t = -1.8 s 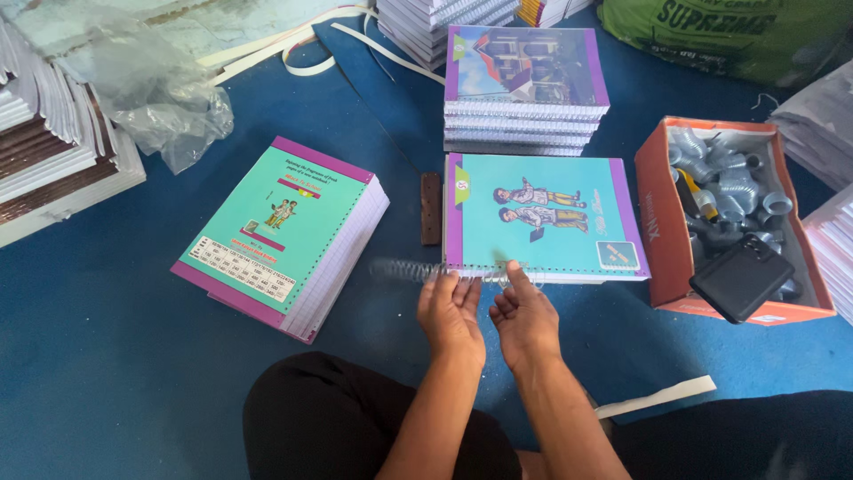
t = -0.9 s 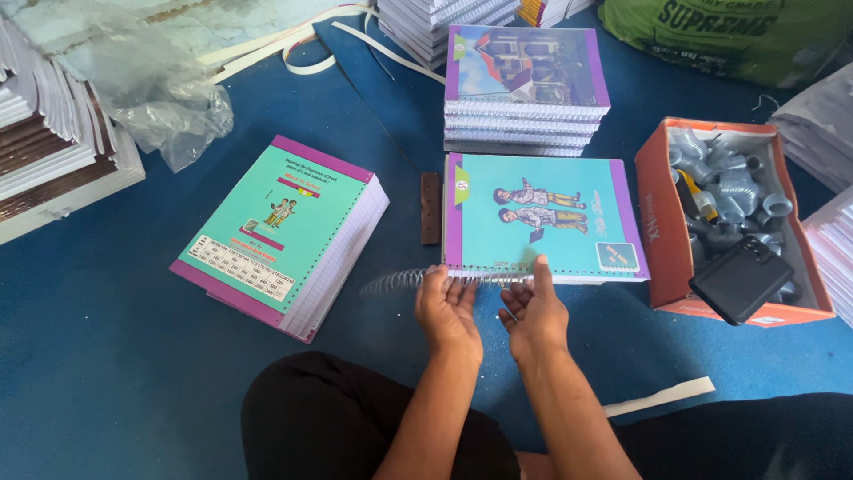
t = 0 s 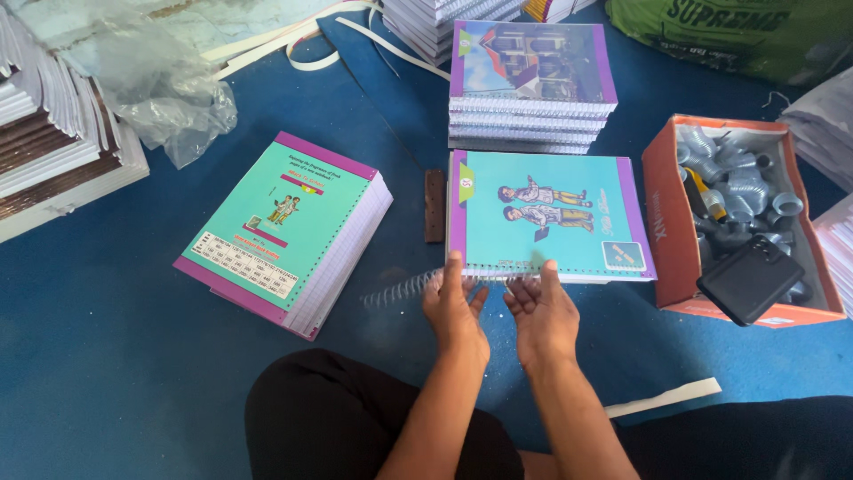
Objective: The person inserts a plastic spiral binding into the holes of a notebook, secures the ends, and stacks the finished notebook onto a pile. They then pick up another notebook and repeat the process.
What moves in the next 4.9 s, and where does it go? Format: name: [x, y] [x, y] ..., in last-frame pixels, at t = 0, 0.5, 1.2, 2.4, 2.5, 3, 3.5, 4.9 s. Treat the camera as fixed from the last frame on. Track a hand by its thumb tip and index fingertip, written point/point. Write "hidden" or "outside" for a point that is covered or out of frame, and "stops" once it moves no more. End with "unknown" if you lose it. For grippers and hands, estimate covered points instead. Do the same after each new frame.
left hand: [454, 258]/[457, 263] [466, 260]/[442, 266] [473, 260]/[463, 271] [459, 264]/[455, 263] [462, 260]/[458, 268] [462, 271]/[450, 257] stops
right hand: [554, 266]/[532, 268] [526, 276]/[524, 264] [525, 276]/[524, 270] [555, 268]/[532, 268] [562, 272]/[537, 269] [558, 259]/[527, 286] [531, 280]/[526, 269] [530, 276]/[520, 267]

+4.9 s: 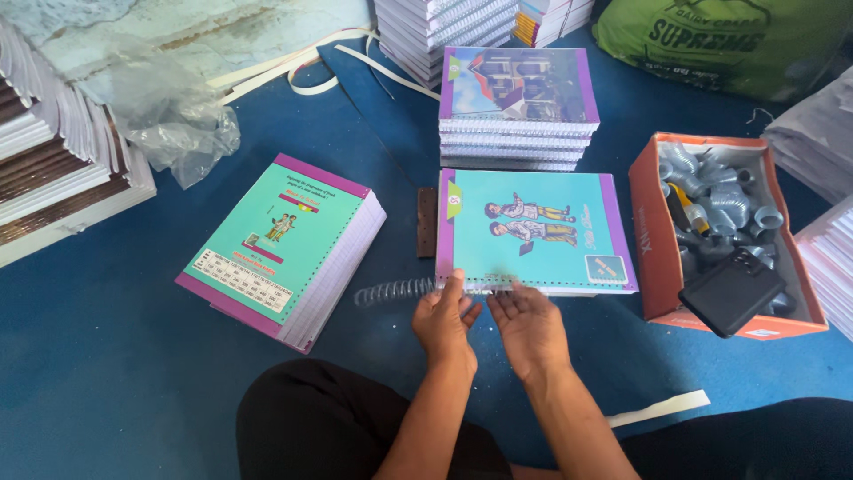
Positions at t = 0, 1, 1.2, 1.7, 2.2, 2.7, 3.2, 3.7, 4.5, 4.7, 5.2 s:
left hand: [457, 274]/[455, 287] [446, 275]/[450, 272] [446, 279]/[445, 267] [455, 269]/[452, 276] [460, 282]/[437, 273] [454, 268]/[457, 276] [452, 264]/[448, 273] [455, 277]/[444, 273] [459, 266]/[449, 274] [449, 269]/[450, 271] [455, 269]/[437, 276]
right hand: [520, 282]/[511, 274] [550, 274]/[523, 285] [553, 276]/[530, 279] [536, 277]/[522, 272] [530, 267]/[518, 287] [529, 280]/[523, 275] [519, 288]/[519, 273] [527, 270]/[517, 283] [558, 277]/[536, 274] [553, 277]/[534, 275] [563, 265]/[527, 274]

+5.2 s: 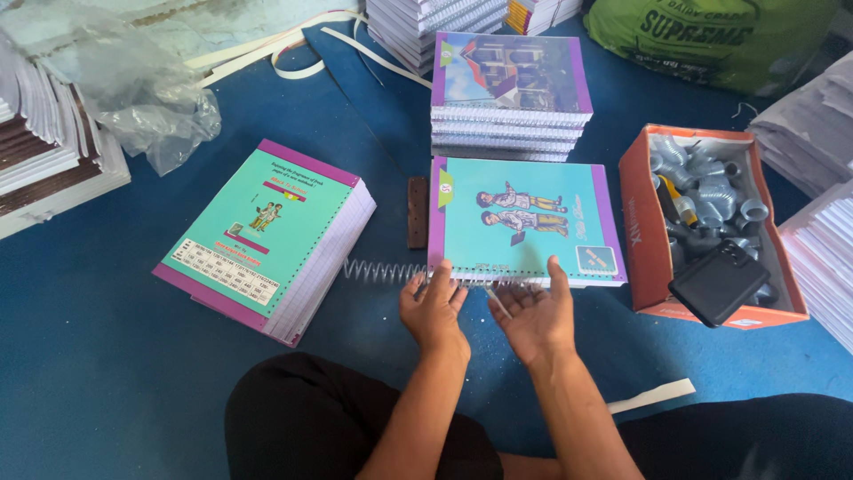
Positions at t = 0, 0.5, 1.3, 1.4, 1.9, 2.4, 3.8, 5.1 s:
left hand: [446, 264]/[427, 271] [438, 271]/[420, 267] [442, 265]/[442, 262] [444, 266]/[442, 261] [436, 253]/[434, 265] [447, 258]/[439, 272] [443, 249]/[440, 257] [452, 256]/[445, 268]
right hand: [555, 261]/[517, 269] [525, 261]/[514, 279] [520, 267]/[511, 267] [522, 267]/[514, 266] [518, 282]/[520, 274] [534, 274]/[522, 271] [525, 278]/[527, 270] [509, 277]/[510, 265]

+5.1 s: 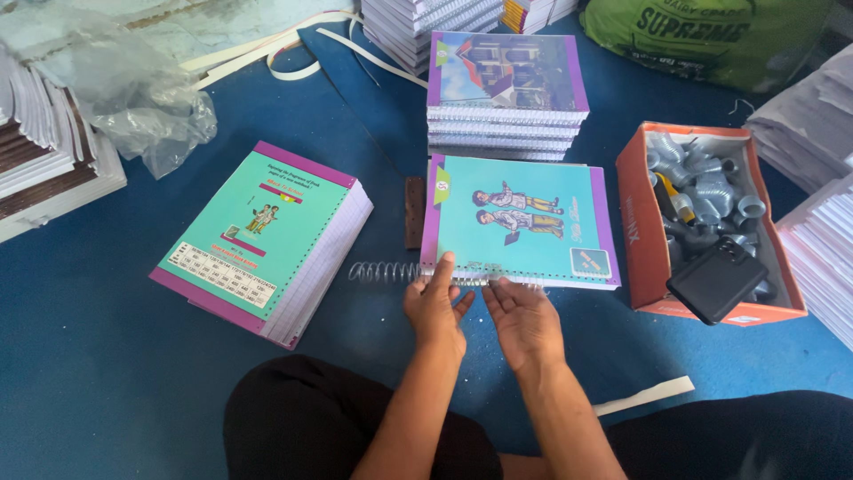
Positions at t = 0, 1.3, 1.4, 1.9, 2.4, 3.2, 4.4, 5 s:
left hand: [450, 256]/[443, 269] [433, 258]/[439, 265] [434, 256]/[440, 268] [431, 264]/[418, 267] [429, 262]/[425, 261] [433, 259]/[437, 259] [449, 265]/[431, 272] [435, 270]/[431, 265]
right hand: [507, 277]/[508, 265] [561, 276]/[539, 272] [559, 276]/[537, 274] [558, 264]/[525, 287] [531, 270]/[526, 276] [521, 275]/[518, 269] [530, 272]/[521, 271] [525, 267]/[514, 273]

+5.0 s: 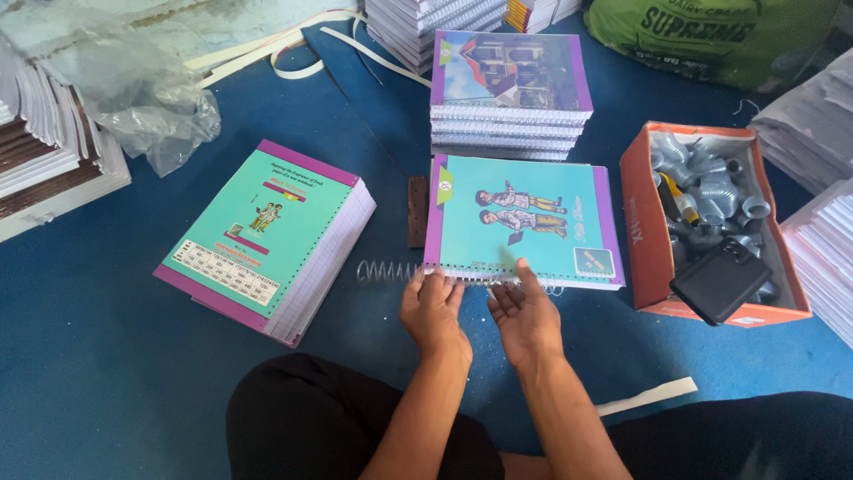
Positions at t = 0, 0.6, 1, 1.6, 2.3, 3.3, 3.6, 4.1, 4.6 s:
left hand: [436, 270]/[431, 265] [432, 266]/[431, 263] [436, 259]/[436, 267] [442, 262]/[424, 271] [457, 261]/[438, 270] [430, 266]/[414, 267] [442, 260]/[428, 271] [441, 269]/[418, 268] [430, 258]/[435, 263]
right hand: [525, 268]/[514, 274] [518, 265]/[513, 283] [561, 277]/[540, 272] [548, 271]/[523, 271] [519, 272]/[512, 268] [526, 268]/[520, 273] [533, 274]/[525, 270] [527, 265]/[522, 281] [570, 276]/[550, 271]

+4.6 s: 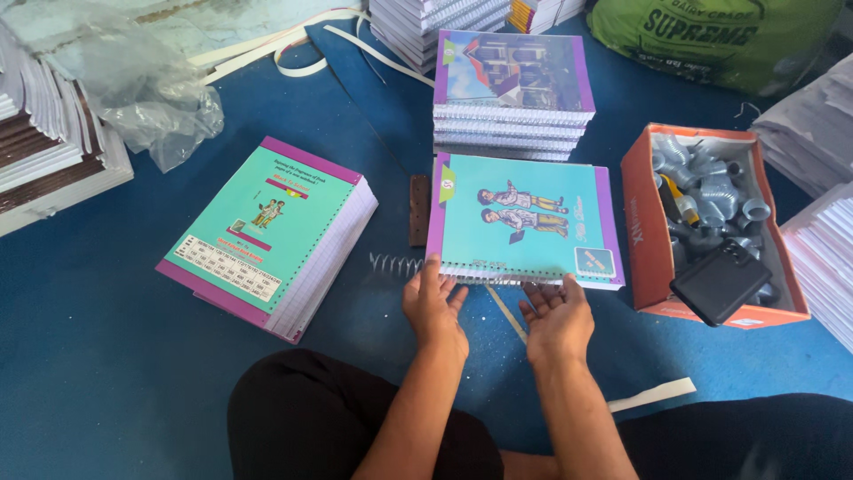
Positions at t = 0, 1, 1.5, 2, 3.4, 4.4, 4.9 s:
left hand: [433, 256]/[439, 261] [445, 260]/[424, 266] [445, 269]/[422, 261] [440, 256]/[440, 265] [435, 261]/[429, 264] [448, 262]/[425, 262] [450, 264]/[433, 264]
right hand: [574, 276]/[553, 271] [577, 268]/[542, 280] [577, 264]/[537, 277] [534, 272]/[526, 273] [505, 271]/[506, 271] [539, 266]/[531, 274] [548, 268]/[537, 275]

